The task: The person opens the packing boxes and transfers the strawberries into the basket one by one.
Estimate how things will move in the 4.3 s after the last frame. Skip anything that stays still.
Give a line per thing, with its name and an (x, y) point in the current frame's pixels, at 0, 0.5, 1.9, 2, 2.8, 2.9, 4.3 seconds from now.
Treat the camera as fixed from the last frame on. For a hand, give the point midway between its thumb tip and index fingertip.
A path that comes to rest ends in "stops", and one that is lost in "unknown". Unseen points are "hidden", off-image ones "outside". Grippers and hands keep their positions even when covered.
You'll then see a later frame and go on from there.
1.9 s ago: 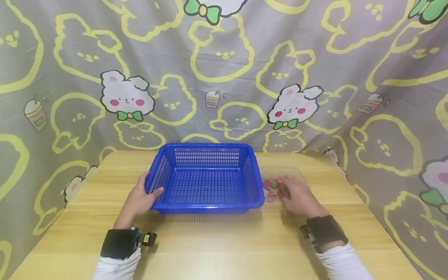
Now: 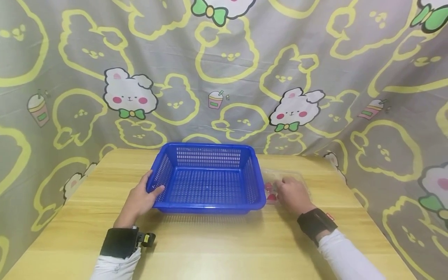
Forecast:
right hand: (279, 190) (280, 184) (296, 177) (296, 176) (303, 154) (301, 163) (307, 188)

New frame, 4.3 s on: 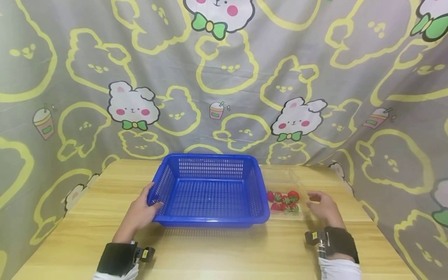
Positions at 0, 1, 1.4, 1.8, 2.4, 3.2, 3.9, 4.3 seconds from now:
right hand: (310, 199) (285, 192) (278, 198) (276, 205) (277, 211) (277, 204) (276, 203) (277, 200)

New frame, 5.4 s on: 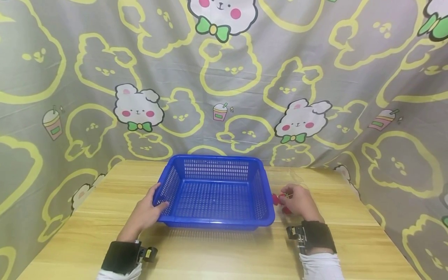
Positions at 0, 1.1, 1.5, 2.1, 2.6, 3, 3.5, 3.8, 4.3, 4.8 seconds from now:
red strawberry: (283, 198) (284, 196) (284, 195) (284, 194) (284, 193) (281, 192) (276, 189) (272, 188) (264, 189) (259, 190)
right hand: (282, 197) (285, 192) (286, 192) (286, 190) (286, 188) (283, 187) (278, 185) (273, 186) (265, 186) (260, 188)

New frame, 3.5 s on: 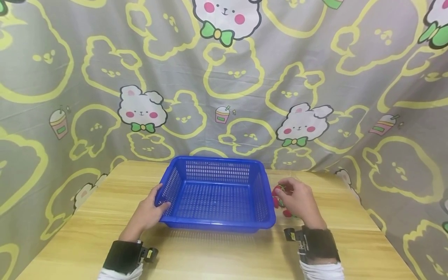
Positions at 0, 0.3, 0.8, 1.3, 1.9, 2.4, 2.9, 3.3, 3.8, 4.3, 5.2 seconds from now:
red strawberry: (277, 191) (273, 191) (265, 191) (260, 192) (252, 195) (250, 201) (251, 202) (252, 204) (251, 211) stops
right hand: (279, 188) (274, 188) (266, 188) (261, 190) (252, 195) (248, 201) (250, 200) (251, 202) (252, 199) (253, 197) (274, 188)

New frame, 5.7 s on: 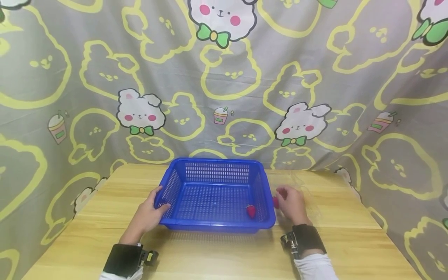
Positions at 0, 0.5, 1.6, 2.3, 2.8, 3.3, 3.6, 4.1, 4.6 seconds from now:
red strawberry: (276, 202) (276, 202) (275, 199) (276, 196) (277, 195) (279, 193) (280, 191) (281, 189) (282, 187)
right hand: (279, 192) (273, 198) (272, 205) (272, 200) (272, 198) (275, 194) (275, 191) (276, 189) (277, 186)

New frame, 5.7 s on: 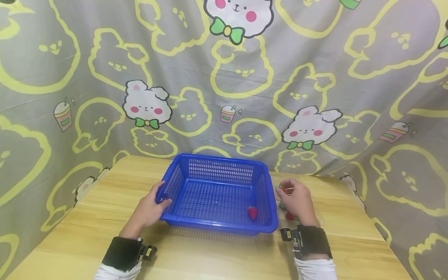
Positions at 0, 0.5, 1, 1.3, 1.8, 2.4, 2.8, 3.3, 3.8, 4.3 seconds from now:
red strawberry: (286, 188) (286, 188) (285, 188) (285, 188) (283, 188) (278, 188) (276, 187) (275, 188) (271, 190) (267, 191)
right hand: (281, 187) (280, 187) (280, 187) (279, 187) (277, 187) (273, 188) (270, 188) (269, 188) (265, 190) (261, 191)

